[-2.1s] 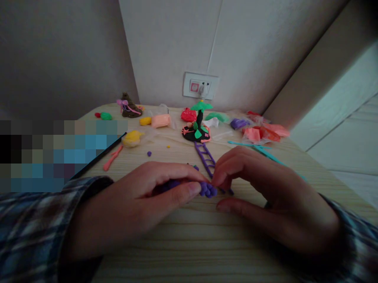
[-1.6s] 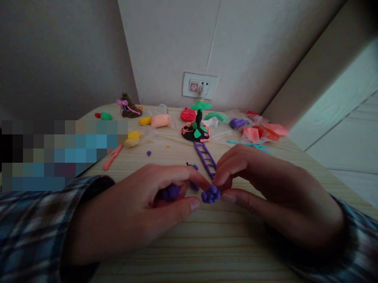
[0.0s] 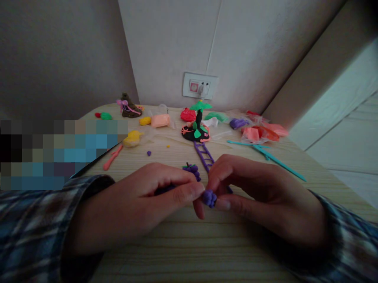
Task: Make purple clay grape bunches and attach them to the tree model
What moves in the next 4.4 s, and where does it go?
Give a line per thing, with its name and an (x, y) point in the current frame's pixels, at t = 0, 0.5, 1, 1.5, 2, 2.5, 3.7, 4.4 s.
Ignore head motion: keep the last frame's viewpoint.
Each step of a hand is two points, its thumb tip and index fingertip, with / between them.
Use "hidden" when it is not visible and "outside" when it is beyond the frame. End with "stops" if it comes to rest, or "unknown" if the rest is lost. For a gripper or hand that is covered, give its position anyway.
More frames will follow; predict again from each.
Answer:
purple clay lump: (166, 189) (165, 182) (164, 181) (170, 193) (170, 193) stops
left hand: (203, 185)/(202, 218) (203, 197)/(204, 194) (203, 190)/(205, 192) (208, 210)/(199, 214) (207, 211)/(191, 218) (210, 202)/(199, 208) (207, 203)/(202, 211) (207, 207)/(202, 214)
right hand: (203, 200)/(208, 203) (200, 200)/(210, 198) (200, 213)/(209, 204) (203, 199)/(221, 201) (200, 201)/(211, 191) (203, 201)/(206, 195) (202, 207)/(216, 183) (205, 219)/(215, 186)

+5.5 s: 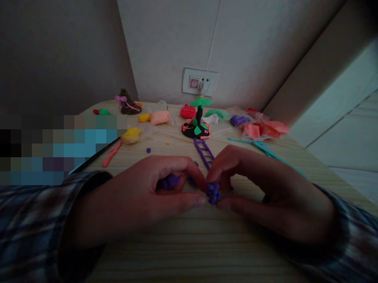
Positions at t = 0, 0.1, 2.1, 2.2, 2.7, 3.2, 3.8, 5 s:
small purple clay grape bunch without leaves: (213, 193) (214, 190) (210, 227) (211, 227) (212, 234) (209, 229) (201, 194) (203, 193)
purple clay lump: (169, 182) (169, 181) (182, 200) (182, 201) (183, 205) (179, 201) (168, 178) (170, 181)
left hand: (206, 197)/(206, 200) (206, 195)/(210, 193) (214, 240)/(213, 237) (213, 241)/(214, 237) (218, 238)/(214, 241) (215, 244)/(206, 239) (206, 206)/(206, 201) (206, 207)/(210, 205)
right hand: (207, 200)/(211, 192) (208, 195)/(213, 187) (194, 188)/(194, 204) (195, 188)/(195, 205) (196, 193)/(196, 210) (210, 171)/(222, 187) (210, 184)/(219, 187) (222, 187)/(243, 196)

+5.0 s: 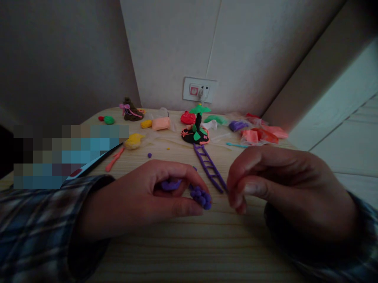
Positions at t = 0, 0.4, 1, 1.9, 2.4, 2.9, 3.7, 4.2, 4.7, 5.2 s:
small purple clay grape bunch without leaves: (201, 197) (203, 207) (203, 210) (210, 215) (213, 225) (219, 221) (211, 216) (209, 213) stops
purple clay lump: (170, 185) (173, 193) (174, 196) (175, 197) (163, 179) (167, 178) (168, 177) (168, 176) (167, 175) (168, 171)
left hand: (205, 211)/(208, 209) (208, 219)/(210, 218) (206, 222)/(207, 220) (205, 218)/(206, 216) (187, 183)/(191, 188) (175, 176)/(175, 182) (170, 175)/(170, 192) (165, 174)/(172, 181) (177, 174)/(182, 169) (158, 166)/(171, 167)
right hand: (217, 190)/(238, 200) (202, 231)/(215, 235) (202, 219)/(210, 229) (210, 224)/(199, 216) (218, 233)/(200, 221) (213, 238)/(205, 212) (199, 227)/(207, 209) (200, 223)/(203, 203) (240, 134)/(229, 133) (218, 126)/(218, 115)

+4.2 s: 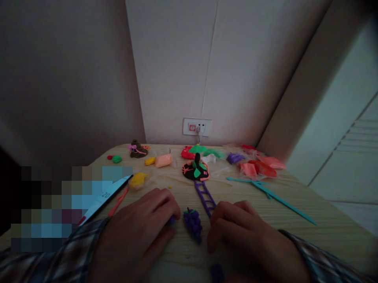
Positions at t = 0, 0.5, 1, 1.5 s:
purple clay lump: (171, 221) (170, 220) (171, 212) (172, 214)
left hand: (167, 219)/(175, 226) (180, 219)/(185, 211) (161, 208)/(174, 207) (163, 213)/(174, 210)
right hand: outside/(209, 259) (239, 172)/(229, 169) (218, 159)/(217, 149) (220, 163)/(219, 155)

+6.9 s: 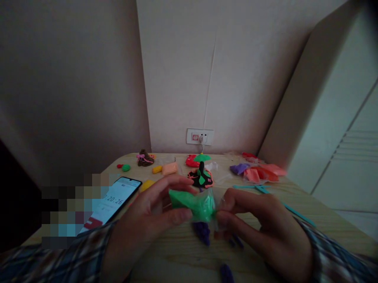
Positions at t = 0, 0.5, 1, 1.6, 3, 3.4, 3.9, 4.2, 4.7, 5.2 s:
clear plastic bag of green clay: (194, 204) (195, 208) (196, 213) (197, 213) (196, 211) (197, 211) (200, 220) (201, 230) (195, 238) (204, 250)
left hand: (196, 206)/(193, 187) (193, 206)/(194, 197) (195, 203)/(194, 196) (190, 208)/(192, 203) (195, 212)/(195, 203) (201, 195)/(200, 185) (205, 230)/(204, 207) (212, 237)/(207, 218) (183, 230)/(200, 237) (193, 236)/(199, 254)
right hand: (212, 211)/(222, 231) (216, 204)/(222, 234) (224, 207)/(226, 240) (218, 210)/(225, 242) (223, 205)/(226, 216) (229, 208)/(227, 214) (220, 212)/(231, 227) (212, 225)/(229, 246) (216, 225)/(229, 242) (220, 263)/(217, 245)

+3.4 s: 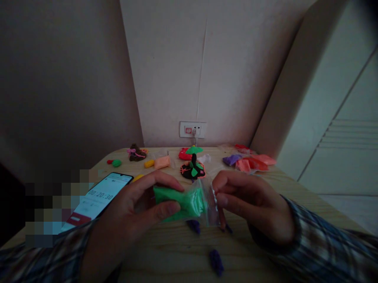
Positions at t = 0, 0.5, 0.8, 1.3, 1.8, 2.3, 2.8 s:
clear plastic bag of green clay: (184, 202) (187, 211) (188, 220) (182, 228) (190, 239) (194, 239) (198, 239)
left hand: (189, 186)/(190, 177) (192, 220)/(192, 198) (200, 226)/(195, 208) (170, 222)/(187, 227) (180, 226)/(187, 242) (178, 220)/(186, 239) (186, 233)/(189, 235)
right hand: (212, 197)/(214, 203) (205, 202)/(218, 215) (196, 214)/(215, 233) (204, 215)/(215, 230) (202, 250)/(204, 233) (206, 243)/(211, 253) (200, 232)/(217, 259)

